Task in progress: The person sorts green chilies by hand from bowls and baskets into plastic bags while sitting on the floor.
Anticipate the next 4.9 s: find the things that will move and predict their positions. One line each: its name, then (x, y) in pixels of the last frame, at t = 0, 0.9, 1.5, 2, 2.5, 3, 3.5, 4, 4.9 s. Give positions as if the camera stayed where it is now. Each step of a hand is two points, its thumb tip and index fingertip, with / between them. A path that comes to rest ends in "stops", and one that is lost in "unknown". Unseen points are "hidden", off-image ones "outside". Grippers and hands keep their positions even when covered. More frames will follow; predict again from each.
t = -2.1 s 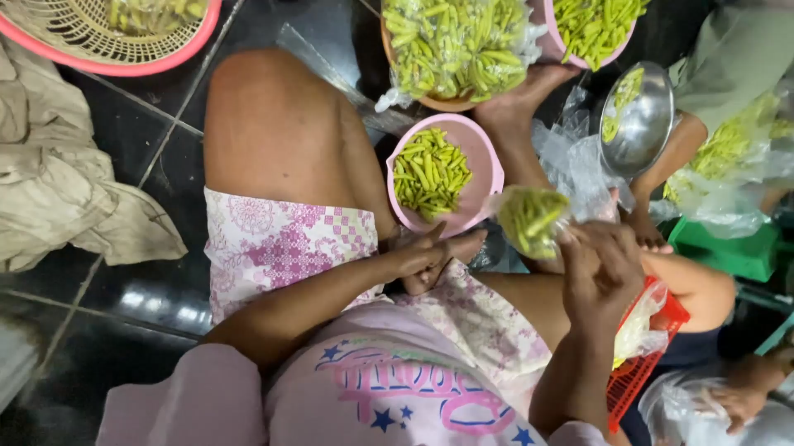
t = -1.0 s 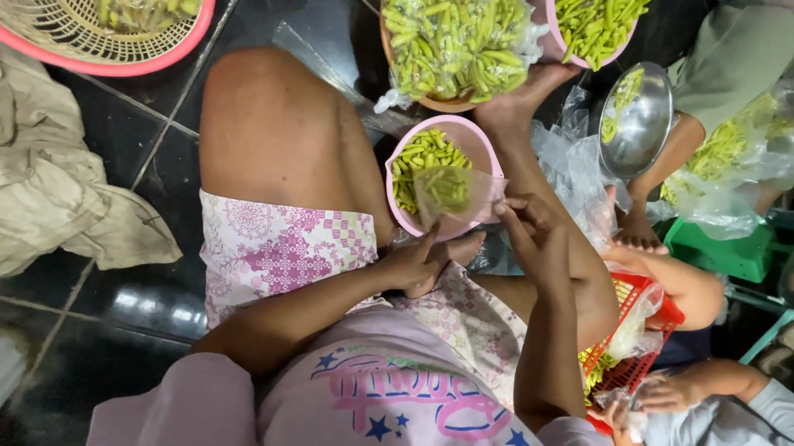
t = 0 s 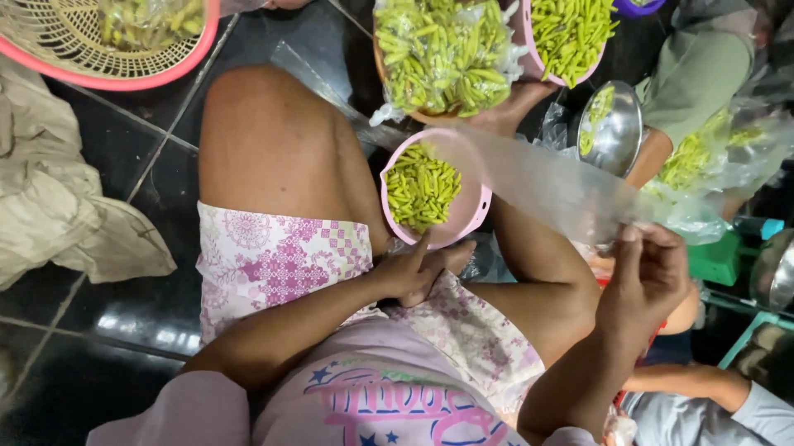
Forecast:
small clear plastic chili bag: (540, 183) (345, 59) (595, 168) (606, 179) stops
small clear plastic chili bag: hidden hidden hidden hidden (516, 121) (451, 277) (453, 258) (459, 255) (494, 299)
left hand: (434, 267)/(427, 225) (429, 270)/(426, 252) (425, 270)/(434, 236) (420, 270)/(432, 237) (426, 266)/(435, 233) (432, 275)/(439, 259) (439, 269)/(423, 279) (420, 273)/(417, 280) (441, 237)/(437, 239)
right hand: (631, 234)/(644, 227) (364, 160)/(355, 142) (611, 227)/(631, 209) (529, 84)/(537, 66) (544, 142)/(541, 145) (460, 258)/(465, 255) (484, 247)/(480, 244) (500, 278)/(494, 235) (498, 319)/(505, 281)

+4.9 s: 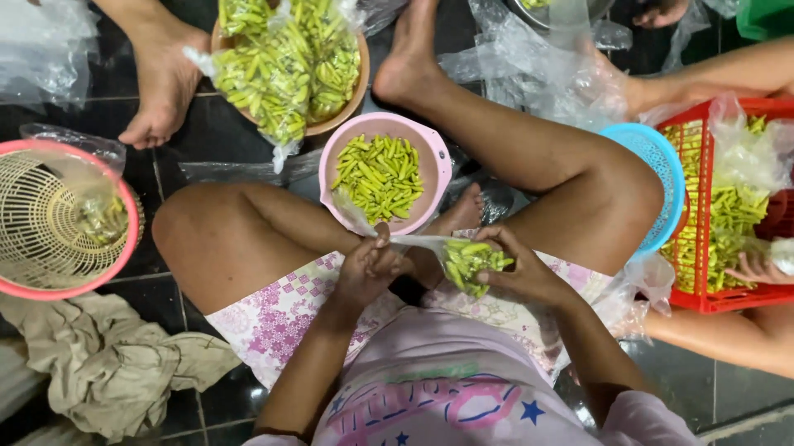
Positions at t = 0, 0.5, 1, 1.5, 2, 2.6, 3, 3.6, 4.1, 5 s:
small clear plastic chili bag: (465, 263) (470, 233) (431, 233) (400, 215) (382, 207) (398, 202) (512, 84) (514, 144) (509, 101) hidden
small clear plastic chili bag: (280, 111) (280, 111) (280, 111) (280, 111) (280, 111) (280, 111) (280, 111) (280, 111) (280, 111) (379, 198)
left hand: (379, 239)/(375, 244) (402, 239)/(404, 255) (394, 232)/(392, 253) (387, 239)/(390, 256) (397, 241)/(410, 227) (406, 241)/(416, 227) (407, 246)/(420, 229) (408, 249)/(420, 232) (410, 261)/(422, 249) (410, 263)/(420, 256)
right hand: (478, 280)/(477, 236) (517, 227)/(516, 209) (479, 218)/(481, 222) (455, 196)/(468, 190) (473, 172)/(480, 156) (497, 166)/(491, 156) (683, 66)/(691, 38) (540, 142)/(537, 113) (447, 88)/(446, 61) (381, 184)/(378, 165)

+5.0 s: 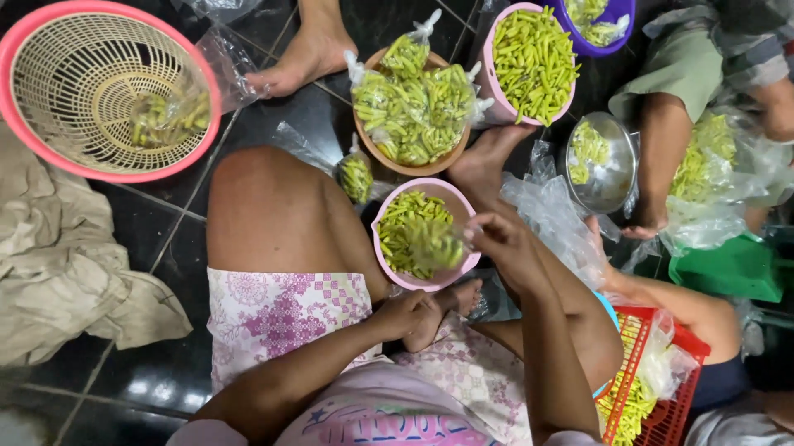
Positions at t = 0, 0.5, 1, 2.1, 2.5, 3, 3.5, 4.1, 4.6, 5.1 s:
small clear plastic chili bag: (434, 244) (435, 318) (423, 322) (425, 331) (454, 350) (490, 324) (491, 325) (496, 296) (520, 267) (517, 263)
left hand: (422, 311)/(431, 309) (424, 315)/(424, 318) (418, 323)/(429, 311) (423, 322)/(428, 327) (433, 306)/(434, 310) (441, 300)/(438, 301) (446, 308)/(440, 332) (442, 289)/(421, 303) (432, 288)/(449, 269) (426, 284)/(441, 255)
right hand: (465, 235)/(466, 220) (465, 347)/(460, 339) (460, 328)/(453, 312) (454, 355)/(433, 312) (484, 386)/(477, 338) (524, 339)/(535, 325) (534, 334)/(540, 320) (553, 304)/(549, 296) (587, 292)/(585, 289) (606, 283)/(608, 278)

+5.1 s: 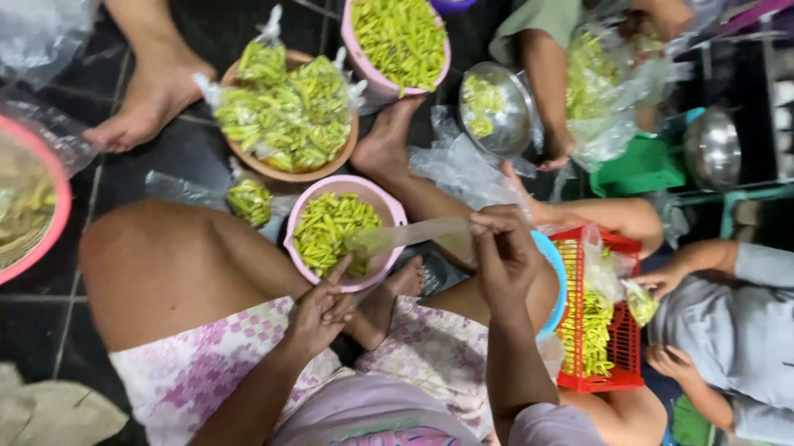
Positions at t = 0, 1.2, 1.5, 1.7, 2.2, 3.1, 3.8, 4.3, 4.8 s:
small clear plastic chili bag: (403, 237) (317, 248) (310, 239) (342, 231) (460, 216) (397, 226) (401, 229) (493, 188) (446, 192)
left hand: (339, 289)/(348, 256) (348, 298)/(349, 272) (343, 296)/(345, 268) (340, 300)/(340, 268) (343, 302)/(342, 272) (339, 301)/(328, 267) (340, 299)/(326, 265) (344, 304)/(326, 268) (349, 307)/(362, 296)
right hand: (466, 227)/(465, 221) (339, 269)/(327, 224) (341, 256)/(324, 221) (372, 244)/(367, 227) (484, 199)/(488, 196) (459, 217)/(455, 183) (437, 237)/(454, 197) (546, 177)/(535, 169) (270, 217)/(251, 198)

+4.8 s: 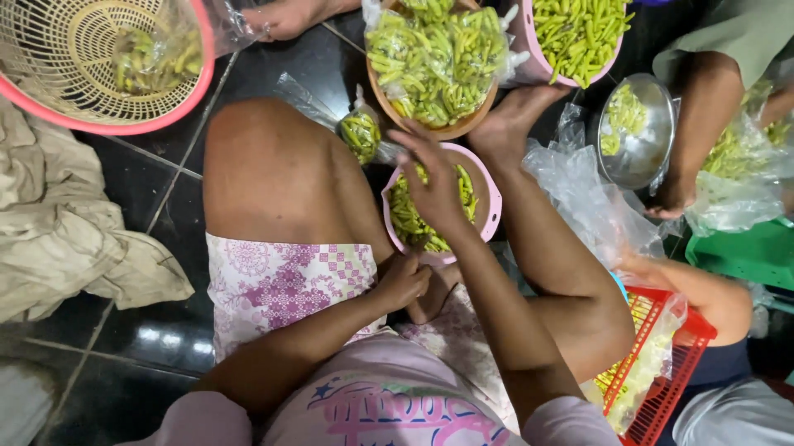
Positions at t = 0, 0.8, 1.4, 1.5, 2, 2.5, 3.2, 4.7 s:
small clear plastic chili bag: (360, 135) (439, 206) (443, 298) (442, 297) (461, 311) (446, 314) (529, 297) (501, 241)
left hand: (430, 272)/(445, 267) (433, 270)/(433, 237) (428, 283)/(439, 285) (427, 281)/(437, 288) (430, 294)/(424, 304) (424, 293)/(420, 308) (464, 268)/(435, 280) (439, 281)/(452, 243)
right hand: (407, 154)/(400, 128) (463, 212)/(467, 192) (456, 290)/(460, 275) (464, 288)/(466, 276) (517, 293)/(516, 288) (478, 318)/(470, 272) (534, 314)/(552, 284) (572, 270)/(590, 279)

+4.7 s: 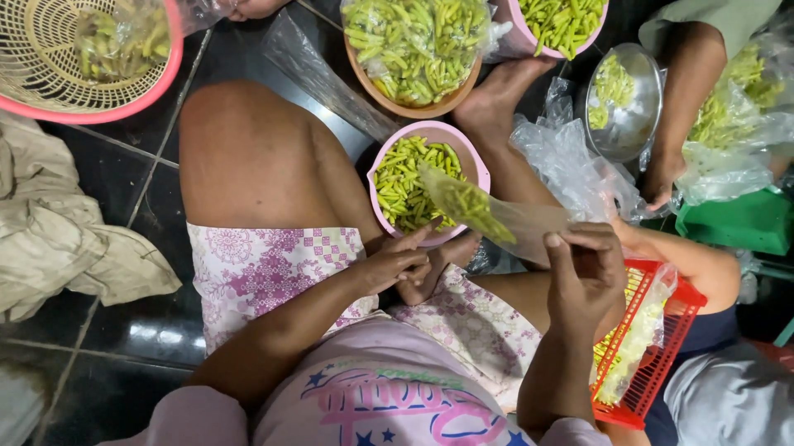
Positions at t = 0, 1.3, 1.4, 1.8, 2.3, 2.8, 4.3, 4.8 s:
small clear plastic chili bag: (486, 214) (580, 180) stops
small clear plastic chili bag: (455, 40) (455, 40) (455, 40) (452, 34) (476, 235) (437, 268) (467, 274) (506, 255)
left hand: (426, 259)/(438, 220) (425, 271)/(436, 226) (425, 269)/(436, 223) (430, 273)/(440, 224) (429, 273)/(429, 224) (433, 276)/(444, 264) (439, 251)/(448, 259) (422, 237)/(424, 235)
right hand: (556, 238)/(574, 245) (563, 129)/(551, 90) (523, 124)/(532, 96) (483, 33)/(515, 16) (515, 230)/(517, 217) (456, 265)/(452, 254) (474, 296)/(483, 252) (518, 275)/(542, 249)

